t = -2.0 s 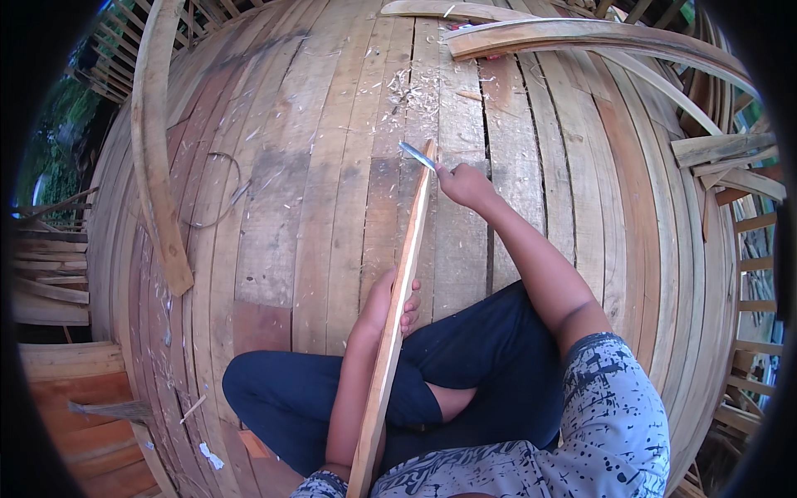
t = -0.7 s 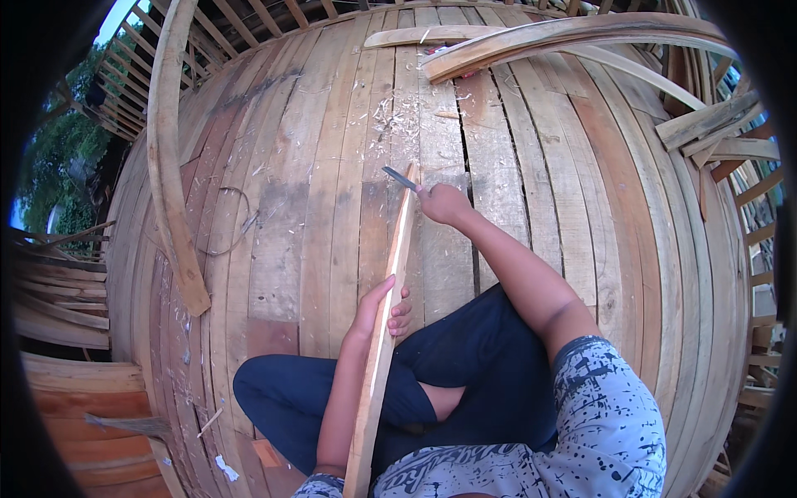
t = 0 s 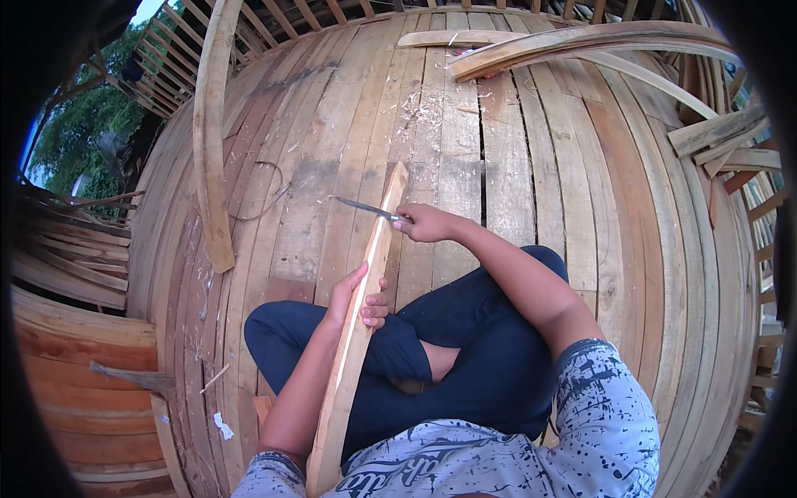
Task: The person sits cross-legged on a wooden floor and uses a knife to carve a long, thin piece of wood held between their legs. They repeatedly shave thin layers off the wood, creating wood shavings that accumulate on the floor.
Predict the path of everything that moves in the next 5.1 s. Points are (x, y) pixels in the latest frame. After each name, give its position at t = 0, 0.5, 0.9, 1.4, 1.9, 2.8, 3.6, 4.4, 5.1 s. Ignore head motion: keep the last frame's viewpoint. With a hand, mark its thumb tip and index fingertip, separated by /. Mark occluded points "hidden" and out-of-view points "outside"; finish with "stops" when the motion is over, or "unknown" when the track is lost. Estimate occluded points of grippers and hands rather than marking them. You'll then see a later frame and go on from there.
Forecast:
long thin wooden slat: (356, 324) (374, 332) (386, 329) (385, 325) (383, 312) (380, 302) stops
carving knife: (380, 213) (389, 226) (395, 246) (388, 242) (396, 211) (402, 200) (405, 199) (415, 180) (406, 193)
left hand: (363, 260)/(381, 285) (374, 259)/(396, 290) (397, 260)/(400, 270) (394, 268)/(398, 275) (392, 270)/(396, 278) (389, 264)/(395, 275) (378, 259)/(392, 282) stops
right hand: (394, 223)/(401, 224) (402, 223)/(418, 238) (405, 229)/(424, 239) (405, 228)/(422, 232) (409, 203)/(427, 212) (416, 197)/(431, 208) (424, 192)/(437, 201) (433, 177)/(442, 183) (425, 187)/(434, 191)

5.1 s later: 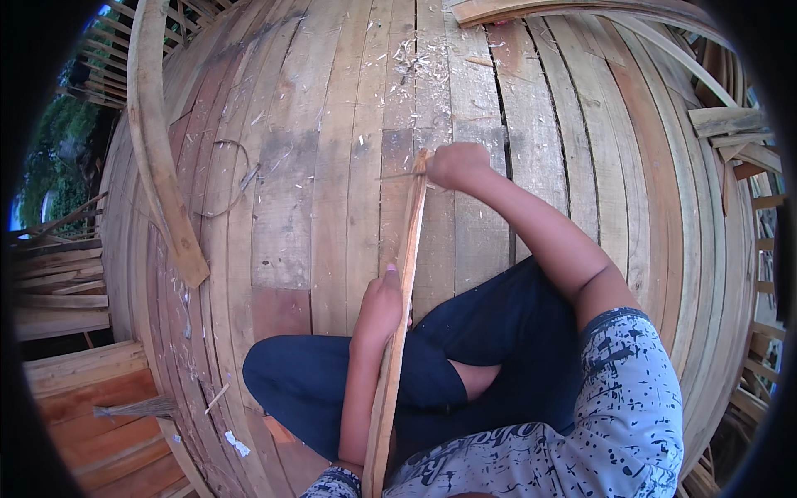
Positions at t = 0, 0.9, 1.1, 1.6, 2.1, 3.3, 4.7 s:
carving knife: (410, 174) (402, 187) (399, 187) (398, 176) (407, 160) (416, 134) (421, 88)
right hand: (435, 168)/(444, 170) (428, 171)/(439, 177) (431, 163)/(444, 170) (421, 161)/(433, 168) (429, 144)/(447, 158) (432, 140)/(445, 141) (427, 98)/(457, 125)

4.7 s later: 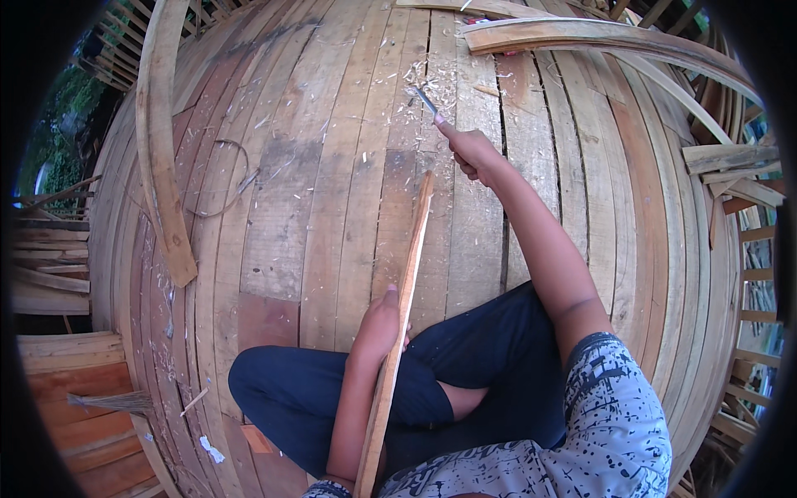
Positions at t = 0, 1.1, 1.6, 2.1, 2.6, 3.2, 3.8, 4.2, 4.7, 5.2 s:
long thin wooden slat: (398, 330) (394, 347) (400, 358) (404, 359) (411, 354) stops
carving knife: (432, 108) (412, 208) (412, 245) (447, 175) (449, 195) (416, 244) (426, 205) (417, 237) (430, 197) (445, 173)
left hand: (391, 284)/(408, 310) (390, 283)/(402, 312) (392, 285)/(402, 304) (403, 287)/(411, 302) (405, 294)/(414, 310) (401, 290)/(412, 308) (406, 292)/(416, 311) (404, 287)/(411, 306) (413, 294)/(413, 306) (412, 291)/(417, 305)
right hand: (437, 119)/(463, 148) (431, 209)/(450, 219) (433, 216)/(454, 226) (466, 172)/(479, 175) (470, 193)/(480, 196) (436, 226)/(458, 232) (447, 193)/(467, 203) (438, 211)/(460, 216) (449, 185)/(468, 194) (459, 166)/(478, 175)

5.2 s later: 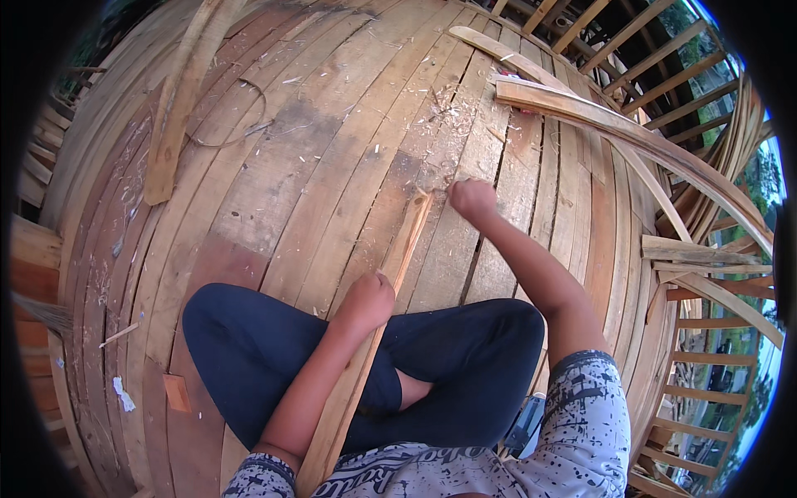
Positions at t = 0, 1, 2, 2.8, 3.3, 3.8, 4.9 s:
long thin wooden slat: (367, 342) (368, 340) (367, 340) (361, 339) (355, 331) (350, 327) (348, 327)
carving knife: (435, 189) (448, 185) (399, 243) (402, 216) (376, 241) (377, 246) (386, 218)
left hand: (383, 279)/(381, 295) (377, 278)/(376, 297) (382, 274)/(380, 290) (372, 277)/(380, 291) (369, 277)/(377, 300) (371, 276)/(376, 296) (371, 269)/(377, 288)
right hand: (449, 187)/(461, 199) (458, 187)/(468, 200) (422, 246)/(436, 248) (420, 221)/(430, 225) (399, 246)/(412, 248) (404, 243)/(418, 245) (404, 229)/(417, 232)

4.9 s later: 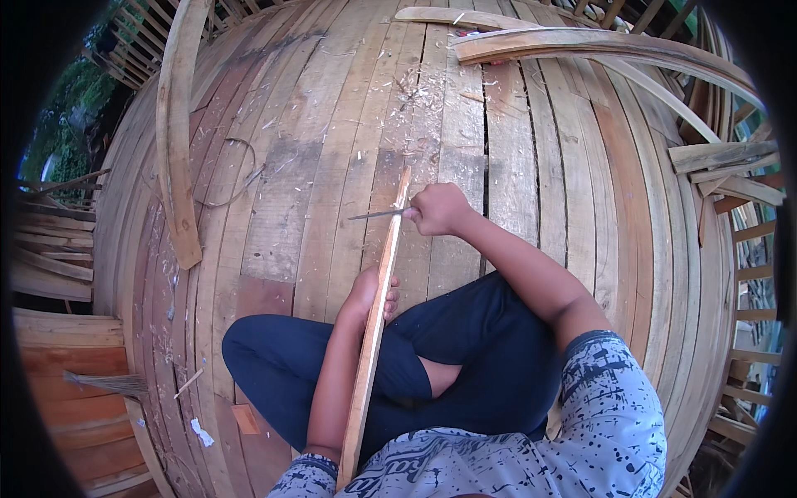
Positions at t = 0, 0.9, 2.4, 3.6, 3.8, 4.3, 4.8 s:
long thin wooden slat: (374, 324) (384, 318) (387, 334) (389, 333) (390, 332) stops
carving knife: (387, 213) (390, 215) (395, 237) (432, 176) (437, 179) (436, 138) (423, 165)
right hand: (406, 218)/(423, 217) (411, 207)/(427, 208) (416, 233)/(436, 225) (439, 177)/(455, 178) (445, 179)/(461, 180) (446, 146)/(457, 153) (431, 165)/(452, 178)

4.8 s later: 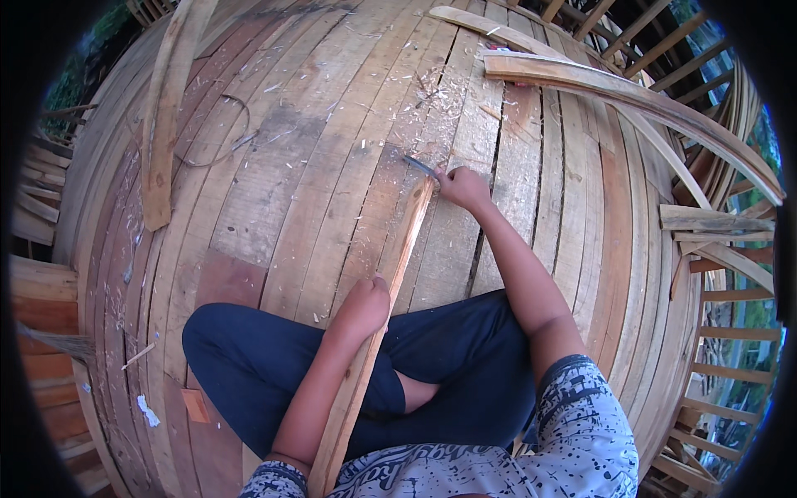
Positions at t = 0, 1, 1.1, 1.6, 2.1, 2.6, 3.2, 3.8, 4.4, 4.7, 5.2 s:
long thin wooden slat: (375, 336) (377, 334) (377, 334) (356, 343) (360, 344) (364, 348) (364, 342) (359, 342) (367, 339) stops
carving knife: (427, 169) (453, 140) (458, 144) (413, 187) (390, 233) (410, 203) (411, 192) (397, 207) (432, 177) (454, 153) (436, 182)
left hand: (378, 272)/(383, 302) (383, 271)/(390, 303) (383, 270)/(391, 301) (365, 267)/(367, 290) (369, 272)/(370, 288) (371, 270)/(372, 293) (370, 271)/(372, 292) (367, 273)/(369, 293) (373, 272)/(376, 293) (381, 277)/(384, 294) (381, 275)/(385, 292)
right hand: (436, 171)/(453, 189) (456, 151)/(467, 175) (456, 154)/(467, 177) (427, 205)/(430, 199) (407, 226)/(427, 248) (435, 196)/(444, 209) (433, 193)/(440, 204) (419, 203)/(429, 214) (445, 174)/(461, 187) (458, 167)/(471, 177) (449, 183)/(454, 193)

